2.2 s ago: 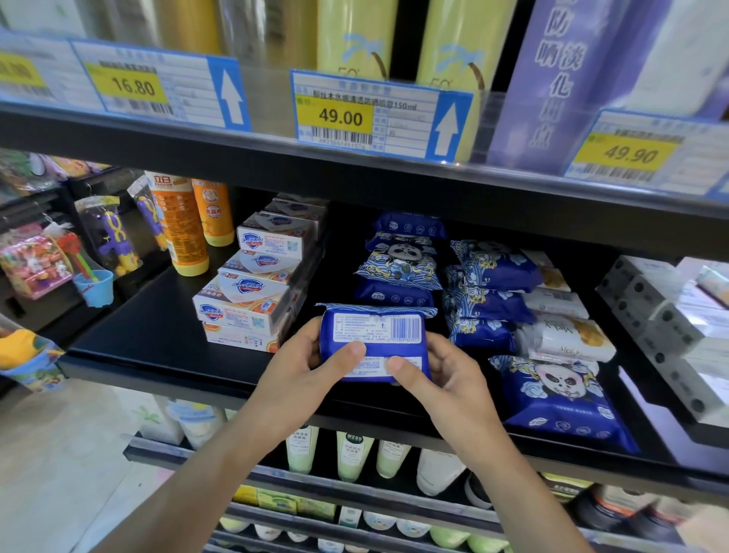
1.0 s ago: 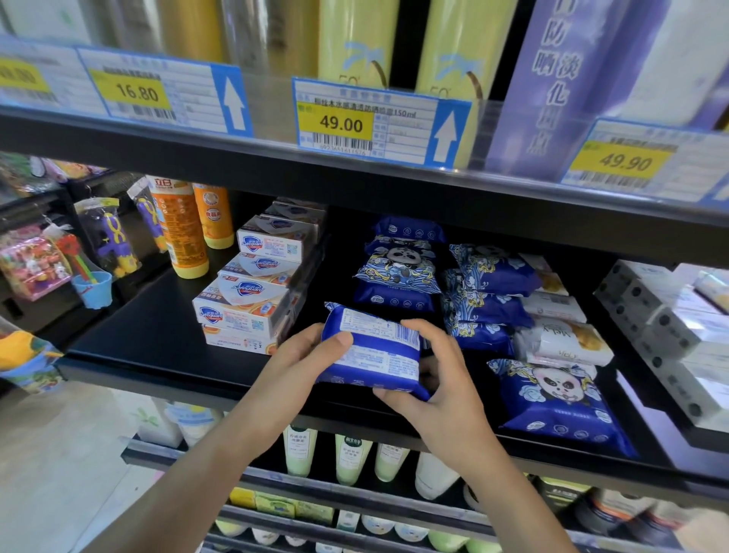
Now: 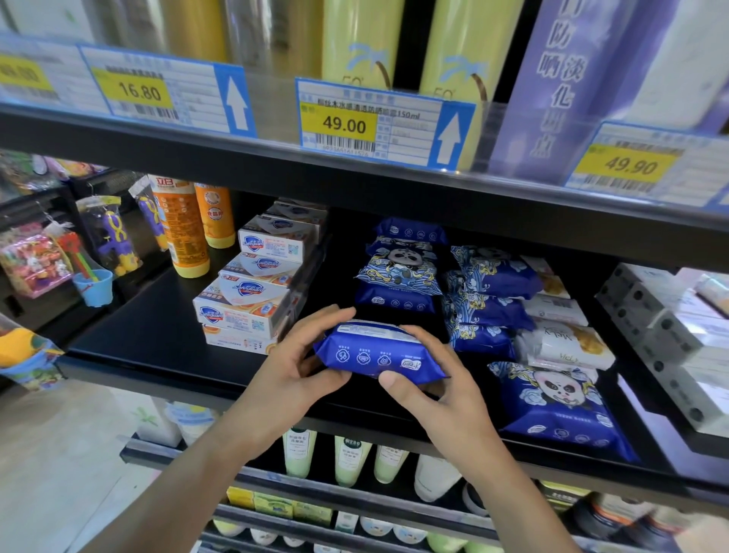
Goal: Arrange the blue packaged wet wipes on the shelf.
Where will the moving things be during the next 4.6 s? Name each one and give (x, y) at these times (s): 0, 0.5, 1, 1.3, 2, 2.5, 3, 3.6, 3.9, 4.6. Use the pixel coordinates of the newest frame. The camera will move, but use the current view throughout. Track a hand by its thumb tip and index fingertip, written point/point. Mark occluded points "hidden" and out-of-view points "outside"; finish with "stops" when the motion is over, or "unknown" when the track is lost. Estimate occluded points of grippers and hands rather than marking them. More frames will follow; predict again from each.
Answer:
blue panda wet wipes pack: (379, 351) (385, 346) (385, 343) (386, 341) (380, 340) (377, 349) (454, 356) (546, 371) (577, 377) (577, 377)
blue panda wet wipes pack: (400, 270) (400, 270) (400, 270) (400, 270) (400, 270) (400, 270) (400, 270) (400, 270) (400, 270) (384, 265)
left hand: (347, 374)/(353, 310) (357, 369)/(355, 326) (361, 352)/(355, 327) (364, 352)/(362, 331) (356, 336)/(356, 340) (357, 336)/(356, 348) (364, 349)/(377, 359) (376, 368)/(388, 366) (360, 361)/(370, 355) (363, 383)/(367, 363)
right hand: (384, 377)/(399, 328) (393, 370)/(391, 340) (389, 380)/(400, 346) (394, 373)/(402, 337) (380, 376)/(422, 316) (366, 384)/(391, 316) (462, 394)/(453, 324) (566, 403)/(534, 337) (459, 338)/(446, 305) (398, 289)/(397, 255)

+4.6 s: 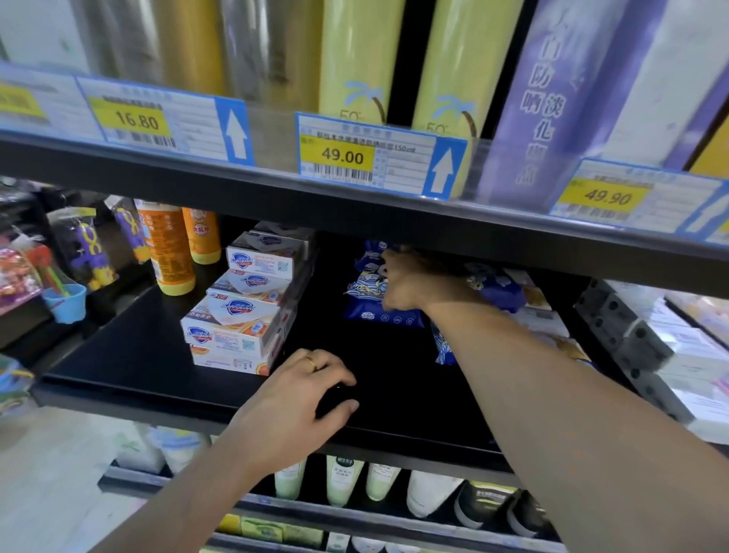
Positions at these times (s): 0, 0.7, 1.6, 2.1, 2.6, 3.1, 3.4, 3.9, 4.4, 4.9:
blue panda wet wipes pack: (374, 280) (345, 353) (358, 378) (368, 362) (361, 366) (363, 363) (363, 371) (364, 363) stops
left hand: (356, 401)/(359, 380) (321, 331)/(321, 316) (335, 371)/(331, 332) (345, 402)/(330, 310) (344, 407)/(342, 316) (346, 393)/(348, 333) (346, 388)/(351, 343) (348, 376)/(349, 351) (349, 388)/(346, 347) (348, 381)/(342, 346)
right hand: (388, 304)/(386, 270) (355, 394)/(351, 318) (370, 412)/(386, 344) (378, 402)/(400, 340) (372, 404)/(392, 343) (375, 385)/(398, 333) (361, 411)/(385, 335) (375, 393)/(378, 355) (377, 389)/(378, 364) (370, 390)/(395, 330)

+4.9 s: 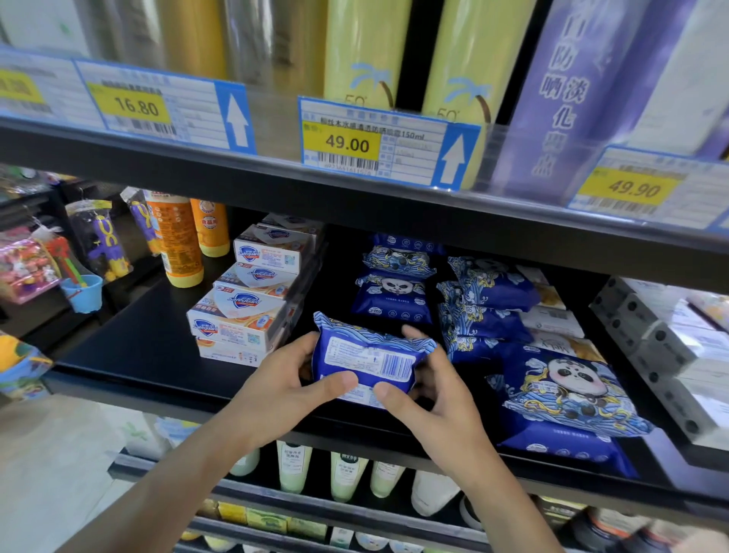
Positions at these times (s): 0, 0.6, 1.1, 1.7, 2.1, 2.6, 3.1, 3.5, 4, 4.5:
blue panda wet wipes pack: (369, 361) (362, 360) (365, 356) (371, 358) (367, 364) (368, 363) (379, 365) (384, 362) (373, 373) (360, 373)
left hand: (352, 377)/(347, 342) (348, 364)/(347, 341) (352, 356)/(351, 343) (365, 393)/(340, 302) (357, 396)/(358, 321) (347, 384)/(354, 329) (354, 387)/(359, 349) (361, 377)/(359, 349) (353, 367)/(351, 352) (340, 353)/(343, 356)
right hand: (375, 387)/(402, 326) (375, 411)/(409, 320) (378, 405)/(404, 350) (394, 395)/(413, 356) (393, 387)/(404, 359) (389, 388)/(400, 346) (381, 393)/(394, 342) (389, 387)/(394, 358) (391, 376)/(385, 364) (353, 412)/(389, 329)

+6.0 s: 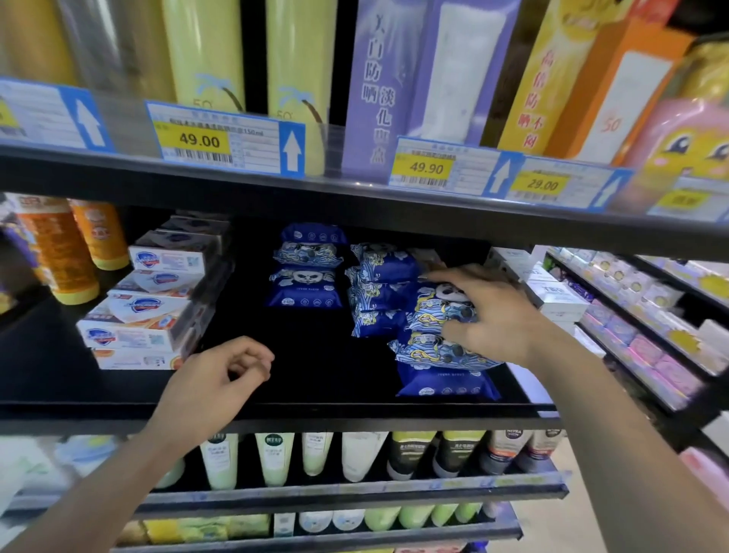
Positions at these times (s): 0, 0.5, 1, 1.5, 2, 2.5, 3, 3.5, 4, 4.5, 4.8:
blue panda wet wipes pack: (305, 287) (305, 287) (288, 285) (270, 313) (271, 340) (278, 345) (284, 335) stops
left hand: (265, 369)/(273, 364) (262, 365)/(273, 355) (240, 361)/(256, 347) (241, 314)/(246, 307) (258, 340)/(253, 316) (263, 352)/(257, 316) (276, 382)/(229, 283) (267, 376)/(245, 300) (264, 373)/(254, 296) (267, 369)/(255, 309) (268, 360)/(257, 311)
right hand: (442, 325)/(423, 276) (317, 299)/(307, 284) (276, 316)/(292, 270) (253, 353)/(270, 290) (297, 376)/(315, 286) (301, 375)/(309, 316) (300, 370)/(321, 310) (299, 371)/(320, 311) (297, 369)/(318, 315) (291, 362)/(317, 300) (291, 378)/(317, 290)

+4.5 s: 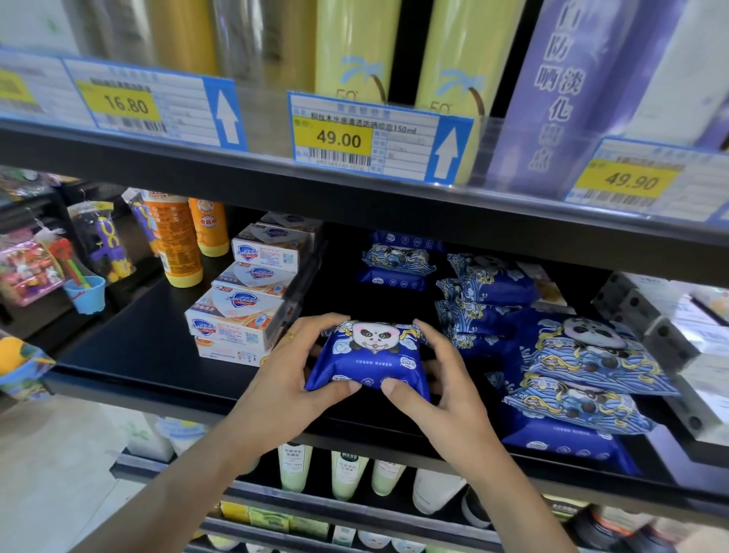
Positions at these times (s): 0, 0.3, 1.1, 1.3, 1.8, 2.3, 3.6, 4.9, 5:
blue panda wet wipes pack: (370, 356) (373, 355) (382, 346) (383, 344) (376, 348) (369, 352) (378, 356) (385, 366) (385, 365)
left hand: (355, 385)/(349, 320) (358, 378)/(350, 322) (358, 367)/(353, 333) (363, 370)/(355, 331) (357, 366)/(350, 338) (347, 357)/(348, 339) (360, 364)/(336, 303) (359, 383)/(359, 335) (359, 383)/(358, 338)
right hand: (384, 385)/(416, 318) (380, 401)/(418, 308) (388, 376)/(397, 340) (394, 369)/(396, 343) (391, 371)/(384, 353) (368, 402)/(429, 307) (383, 396)/(406, 346) (419, 356)/(398, 355) (421, 356)/(396, 355)

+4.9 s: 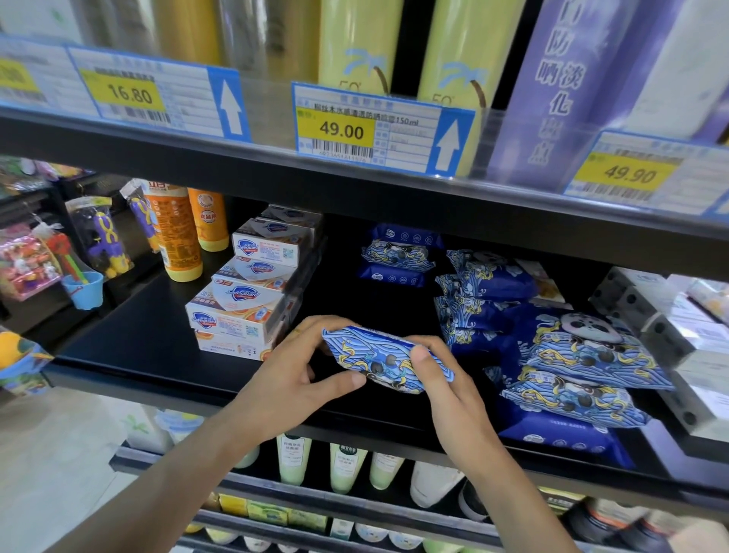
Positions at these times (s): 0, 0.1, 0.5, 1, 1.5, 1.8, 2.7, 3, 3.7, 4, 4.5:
blue panda wet wipes pack: (385, 358) (385, 357) (378, 348) (369, 350) (369, 367) (383, 368) (436, 374) stops
blue panda wet wipes pack: (406, 235) (406, 235) (406, 235) (406, 235) (406, 235) (406, 235) (379, 233) (388, 230) (369, 242) (354, 295) (338, 342)
left hand: (359, 376)/(359, 329) (358, 376)/(358, 331) (356, 354)/(347, 343) (358, 344)/(345, 355) (365, 341)/(350, 368) (338, 328)/(345, 367) (334, 366)/(347, 366) (333, 362)/(345, 361) (340, 347)/(344, 341) (320, 323)/(329, 293) (329, 347)/(335, 334)
right hand: (418, 350)/(397, 349) (420, 349)/(395, 349) (393, 372)/(424, 312) (376, 397)/(416, 312) (365, 401)/(373, 333) (394, 399)/(379, 327) (389, 257)/(388, 232) (397, 247)/(397, 233) (378, 260)/(380, 234) (360, 333)/(362, 259) (358, 381)/(390, 279)

